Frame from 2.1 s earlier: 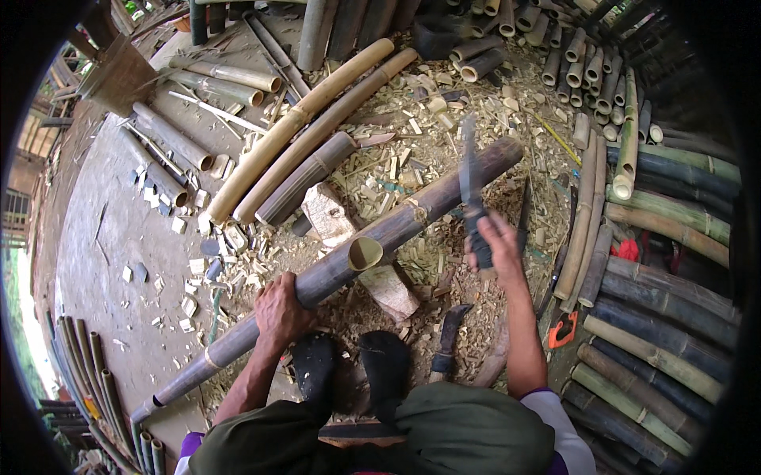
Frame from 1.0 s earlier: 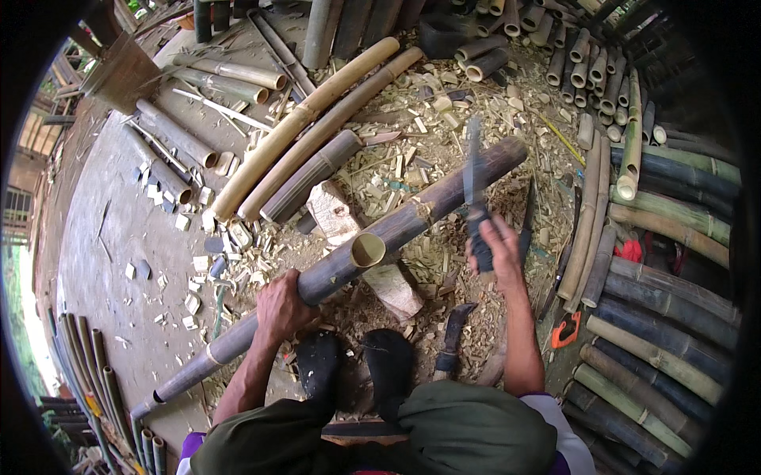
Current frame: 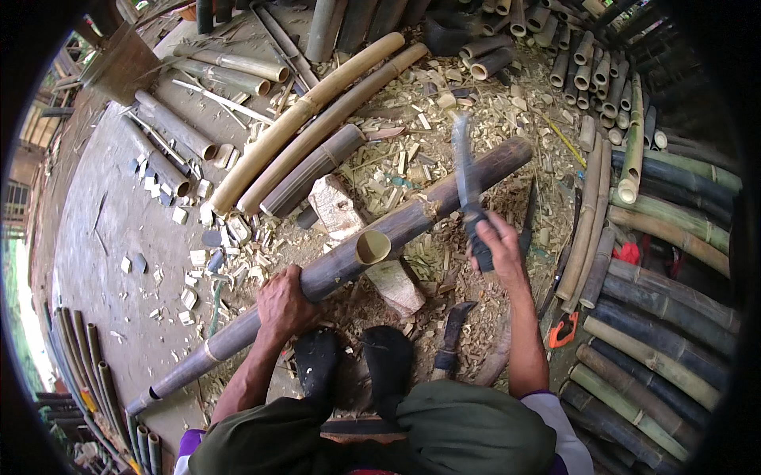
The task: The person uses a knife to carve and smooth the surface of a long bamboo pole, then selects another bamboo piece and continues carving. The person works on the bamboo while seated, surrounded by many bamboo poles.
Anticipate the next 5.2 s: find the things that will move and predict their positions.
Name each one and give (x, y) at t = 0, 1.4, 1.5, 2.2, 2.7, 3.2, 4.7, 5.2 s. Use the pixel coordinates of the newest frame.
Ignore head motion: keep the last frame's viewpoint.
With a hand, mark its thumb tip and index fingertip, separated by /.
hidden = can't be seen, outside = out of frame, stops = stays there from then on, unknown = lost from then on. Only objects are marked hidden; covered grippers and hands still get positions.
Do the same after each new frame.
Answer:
dark bamboo pole with a round hole: (344, 261) (338, 267) (338, 266) (337, 270) (339, 262) (350, 259) (526, 206) (611, 174)
long knife with a black wrapped handle: (470, 198) (443, 221) (433, 218) (435, 224) (455, 210) (474, 227) (527, 273) (527, 273)
left hand: (317, 300)/(298, 282) (320, 300)/(300, 282) (319, 300)/(299, 282) (315, 303)/(298, 285) (321, 305)/(299, 283) (289, 317)/(278, 291) (315, 364)/(300, 328) (499, 245)/(483, 191)
right hand: (477, 224)/(466, 222) (458, 235)/(451, 239) (458, 235)/(450, 238) (457, 245)/(444, 247) (468, 234)/(456, 233) (453, 260)/(446, 248) (590, 176)/(567, 170) (419, 280)/(431, 256)

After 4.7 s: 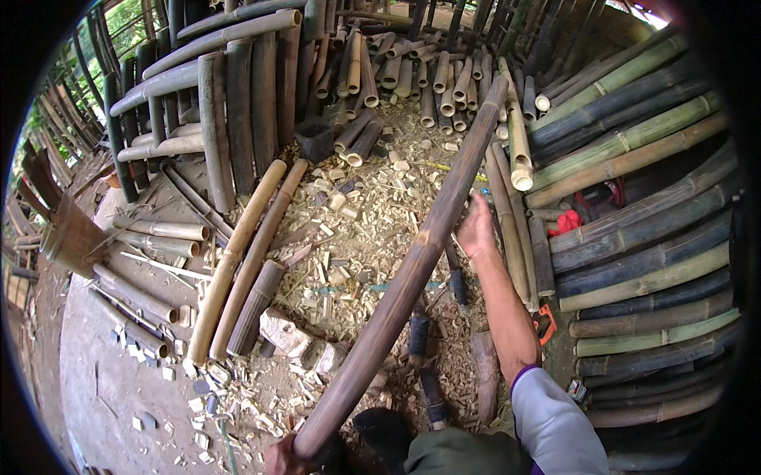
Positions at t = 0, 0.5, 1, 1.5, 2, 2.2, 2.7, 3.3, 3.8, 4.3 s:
dark bamboo pole with a round hole: (422, 259) (444, 198) (453, 199) (452, 196) (472, 124) stops
long knife with a black wrapped handle: (419, 323) (419, 323) (419, 323) (419, 323) (419, 323) (419, 323) (417, 309) (478, 251) stops
short knife with a hooked blade: (432, 392) (432, 392) (432, 392) (432, 392) (432, 392) (432, 392) (432, 392) (432, 392) (455, 367) (500, 343)
left hand: (324, 460)/(301, 437) (411, 304)/(386, 266) (382, 365)/(378, 358) (383, 391)/(376, 353) (359, 401)/(350, 380) (364, 412)/(357, 400) (358, 423)/(347, 422) (357, 422)/(344, 422) stops
right hand: (472, 193)/(457, 198) (366, 362)/(372, 337) (405, 323)/(391, 314) (392, 330)/(389, 324) (446, 215)/(433, 217) (423, 310)/(427, 307) (406, 341)/(428, 331) (452, 330)/(469, 322) (447, 381)/(458, 371) (508, 352)/(512, 336)

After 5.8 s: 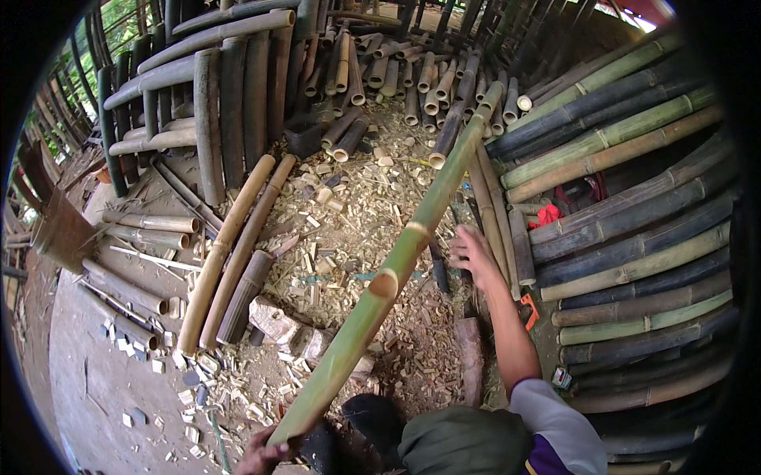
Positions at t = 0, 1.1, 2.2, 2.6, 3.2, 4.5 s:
green bamboo pole with holes: (414, 237) (498, 35) outside (121, 385) (182, 438) outside
left hand: (283, 447)/(288, 432) (235, 385)/(215, 344) (204, 441)/(142, 416) (140, 461)/(122, 393) (188, 410)/(197, 397) (258, 389)/(249, 384)

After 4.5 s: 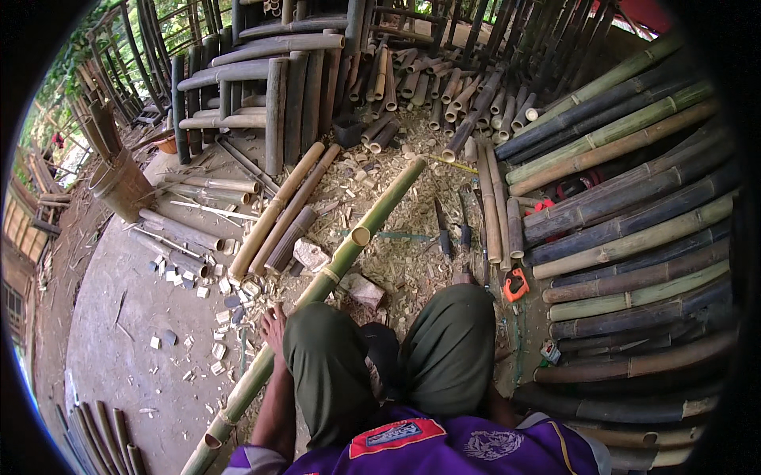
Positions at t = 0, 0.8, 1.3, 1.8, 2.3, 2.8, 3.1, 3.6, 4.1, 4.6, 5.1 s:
green bamboo pole with holes: (285, 332) (420, 280) stops
dark bamboo pole with a peeled pale end: hidden hidden (671, 408) (671, 408) (671, 408) (671, 408) (664, 414) (672, 402) (660, 405) (653, 418) (660, 464)
left hand: (285, 321)/(278, 317) (296, 311)/(288, 298) (417, 211)/(417, 203) (383, 241)/(389, 231) (370, 239)/(370, 238) (338, 226)/(338, 224) (330, 232)/(329, 226) (330, 225)/(333, 220) (332, 229)/(333, 223) (337, 240)/(338, 238) (331, 221)/(338, 218)
right hand: (457, 321)/(449, 315) (515, 306)/(496, 303) (508, 346)/(529, 321) (503, 356)/(540, 330) (651, 341)/(663, 347) unknown

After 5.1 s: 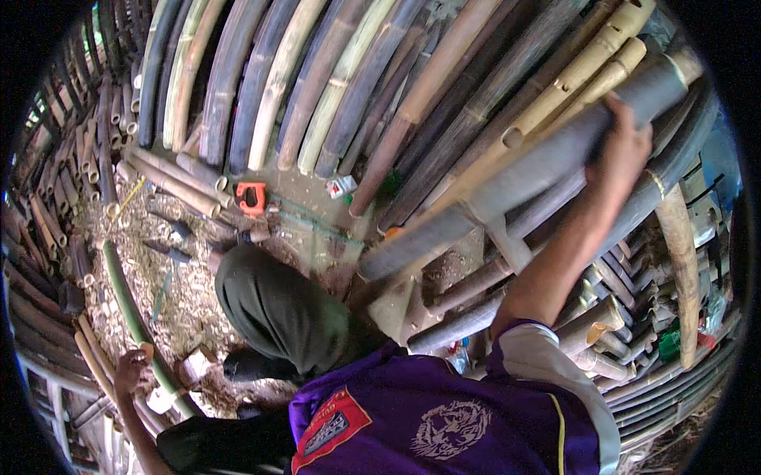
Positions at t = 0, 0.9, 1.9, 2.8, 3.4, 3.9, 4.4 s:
dark bamboo pole with a peeled pale end: (565, 154) (559, 211) (566, 215) (556, 176) (568, 185) stops
long dark gray bamboo pole: (499, 89) (499, 89) (499, 89) (499, 89) (546, 28) (532, 28) (515, 43)
left hand: (137, 365)/(137, 355) (143, 356)/(147, 348) (147, 353)/(149, 346) (147, 356)/(147, 346) (146, 352)/(143, 342) (139, 361)/(135, 355) (140, 368)/(136, 362)
right hand: (605, 92)/(608, 93) (544, 214)/(590, 224) (551, 205)/(597, 213) (531, 134)/(582, 127) (508, 34)/(546, 45) (510, 25)/(544, 35) (507, 19)/(552, 41)

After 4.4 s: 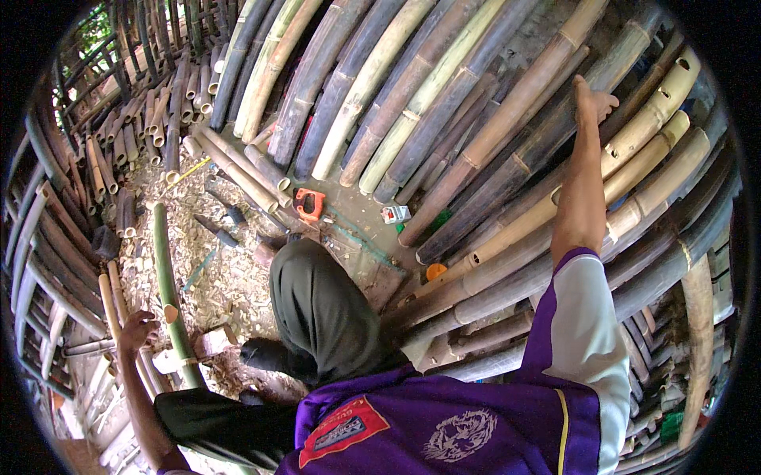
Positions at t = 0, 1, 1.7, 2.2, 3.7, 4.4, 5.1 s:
green bamboo pole with holes: (184, 356) (184, 356) (184, 356) (184, 356) (184, 356) (184, 356) (100, 341)
long dark gray bamboo pole: (577, 101) (387, 0) (88, 225) (110, 306) (190, 375) stops
left hand: (155, 324)/(152, 318) (138, 297)/(129, 285) (116, 296)/(67, 280) (129, 364)/(110, 354) (225, 440)/(205, 440) (220, 431)/(211, 438) (224, 426)/(212, 427)
right hand: (572, 76)/(610, 102) outside (69, 97)/(94, 87) (97, 261)/(103, 270) (270, 377)/(273, 382) (262, 370)/(270, 375) (178, 310)/(186, 313)

